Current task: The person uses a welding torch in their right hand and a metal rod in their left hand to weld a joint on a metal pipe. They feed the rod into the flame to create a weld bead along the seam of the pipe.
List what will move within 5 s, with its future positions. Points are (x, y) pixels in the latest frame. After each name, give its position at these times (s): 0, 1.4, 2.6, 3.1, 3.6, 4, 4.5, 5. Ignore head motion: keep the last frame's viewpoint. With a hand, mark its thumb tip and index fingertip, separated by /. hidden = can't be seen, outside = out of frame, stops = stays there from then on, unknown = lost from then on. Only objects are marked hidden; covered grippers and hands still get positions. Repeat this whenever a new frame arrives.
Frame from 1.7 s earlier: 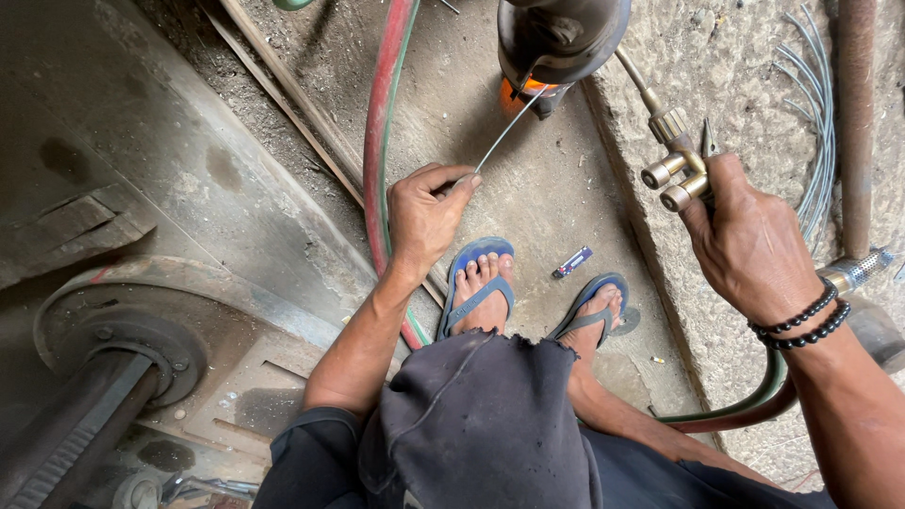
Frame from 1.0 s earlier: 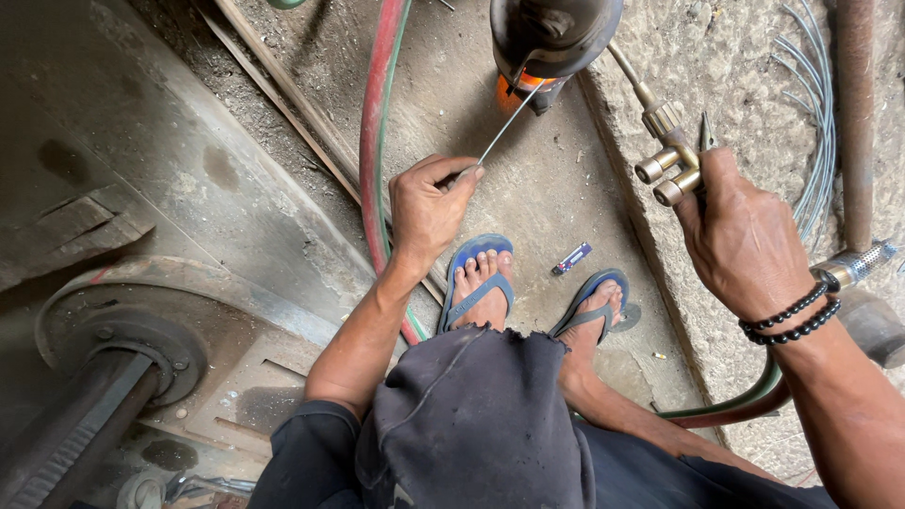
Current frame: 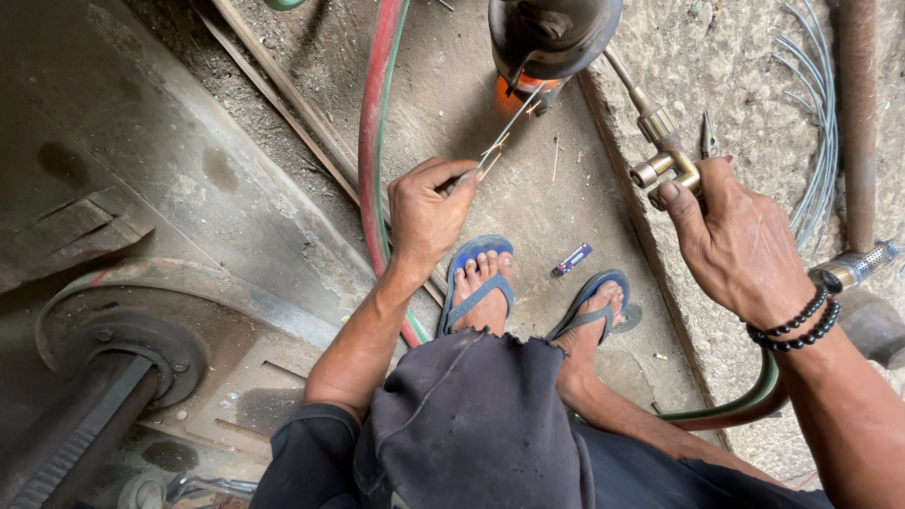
left hand: (478, 173)/(480, 172) (480, 174)/(481, 171) (472, 165)/(475, 164) (472, 164)/(475, 163) (471, 164)/(474, 162) (476, 161)/(478, 160) stops
right hand: (670, 191)/(702, 200) (681, 183)/(704, 205) (689, 172)/(702, 210) stops

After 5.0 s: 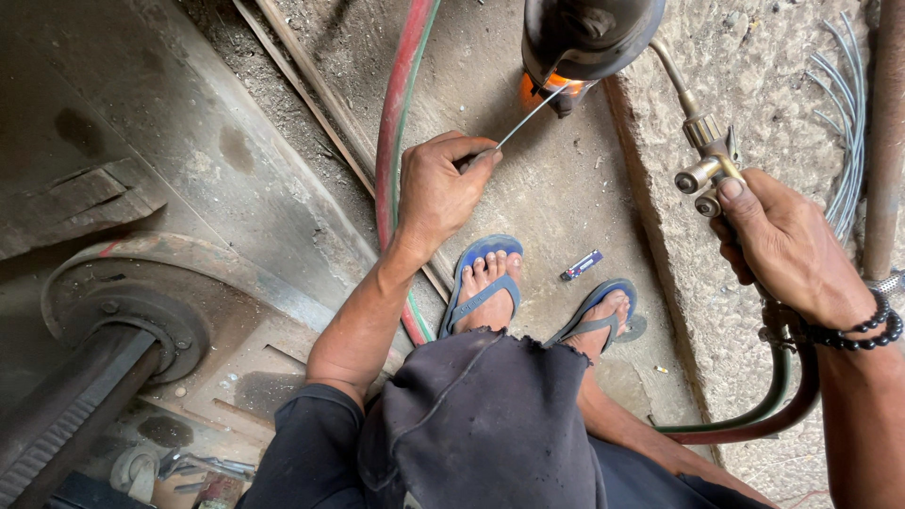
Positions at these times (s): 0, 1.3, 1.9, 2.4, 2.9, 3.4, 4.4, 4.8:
left hand: (496, 153)/(499, 150) (498, 147)/(499, 145) (499, 137)/(501, 136) stops

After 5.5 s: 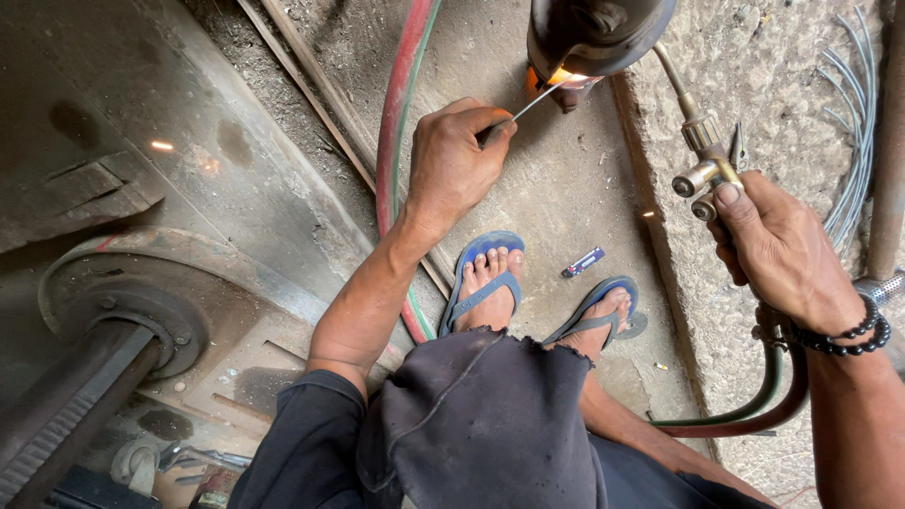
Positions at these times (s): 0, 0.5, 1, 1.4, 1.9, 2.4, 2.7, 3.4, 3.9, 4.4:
brass gas welding torch: (714, 157) (714, 157) (714, 158) (714, 159) (714, 159) (713, 159) (711, 161) (710, 160) (712, 162) (769, 158)
left hand: (510, 124)/(512, 125) (511, 128)/(511, 126) (512, 125)/(512, 125) (512, 122)/(513, 124) (512, 121)/(513, 125) (511, 120)/(512, 126) (511, 119)/(509, 131) (511, 118)/(510, 128) (512, 115)/(512, 125) (509, 144)/(510, 139)
right hand: (718, 184)/(725, 232) (718, 186)/(721, 230) (720, 187)/(722, 230) (720, 187)/(724, 232) (719, 187)/(721, 231) (720, 188)/(719, 228) (716, 189)/(718, 231) (716, 189)/(716, 229) (717, 189)/(718, 230) (763, 193)/(754, 226)

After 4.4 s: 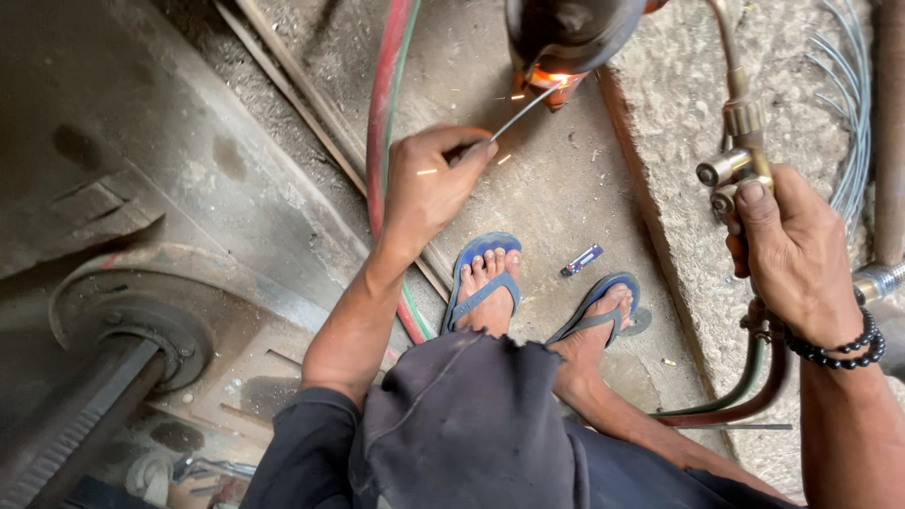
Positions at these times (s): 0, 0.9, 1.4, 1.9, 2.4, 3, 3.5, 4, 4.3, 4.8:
brass gas welding torch: (749, 147) (701, 169) (691, 166) (686, 167) (688, 169) (742, 181) outside outside outside outside
thin metal filler rod: (519, 115) (583, 131) (588, 112) (585, 113) (584, 111) (583, 114) (521, 132) (649, 165) stops
left hand: (491, 148)/(493, 143) (567, 185)/(548, 177) (568, 152)/(539, 160) (564, 150)/(537, 159) (562, 150)/(532, 155) (560, 158)/(530, 159) (503, 186)/(501, 187) (626, 229)/(630, 220) (665, 121)/(689, 113) (739, 120)/(761, 113)
right hand: (745, 182)/(739, 215) (689, 205)/(695, 211) (678, 202)/(686, 215) (674, 201)/(683, 212) (675, 200)/(683, 212) (721, 228)/(728, 225) outside outside outside outside

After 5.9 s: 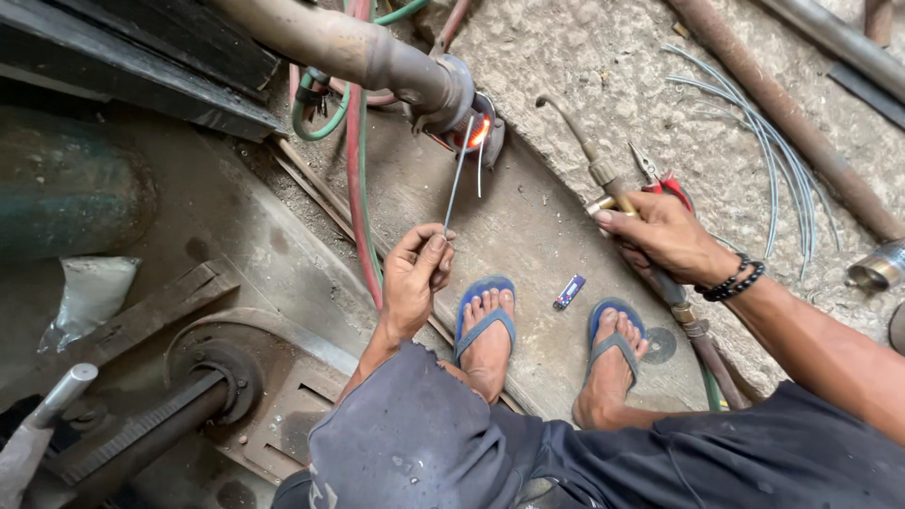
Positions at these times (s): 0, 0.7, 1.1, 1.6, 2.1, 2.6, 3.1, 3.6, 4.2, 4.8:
brass gas welding torch: (619, 192) (530, 169) (535, 171) (584, 223) (579, 228) (578, 228) (579, 228) (582, 226) (588, 176) (605, 125)
thin metal filler rod: (458, 175) (428, 202) (432, 211) (446, 222) stops
left hand: (439, 238)/(449, 234) (425, 251)/(432, 246) (420, 257)/(429, 254) (426, 266)/(437, 266) stops
right hand: (601, 219)/(603, 227) (512, 191)/(529, 205) (522, 192)/(534, 207) (579, 251)/(593, 256) (573, 254)/(594, 263) (572, 253)/(591, 262) (574, 254)/(596, 261) (576, 252)/(595, 260) (596, 207)/(584, 194) (603, 137)/(622, 180)

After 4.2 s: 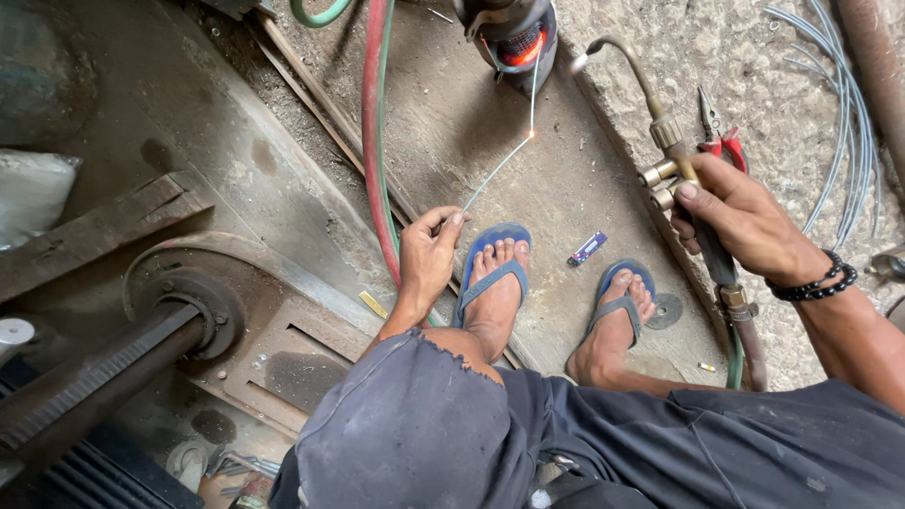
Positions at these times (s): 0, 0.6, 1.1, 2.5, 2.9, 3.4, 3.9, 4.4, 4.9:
brass gas welding torch: (679, 156) (735, 99) (629, 112) (624, 121) stops
thin metal filler rod: (496, 170) (496, 176) (490, 164) (491, 162) (496, 154) (498, 150) (502, 150) stops
left hand: (458, 215)/(469, 218) (462, 219)/(468, 215) (457, 207)/(462, 202) (457, 203)/(461, 192) (457, 198)/(463, 189) (460, 192)/(467, 184) (463, 192)/(472, 183) stops
right hand: (680, 194)/(664, 176) (732, 113)/(726, 170) (619, 130)/(643, 168) (610, 142)/(635, 167) (611, 137)/(635, 163) (604, 131)/(625, 155) (603, 137)/(628, 159) stops

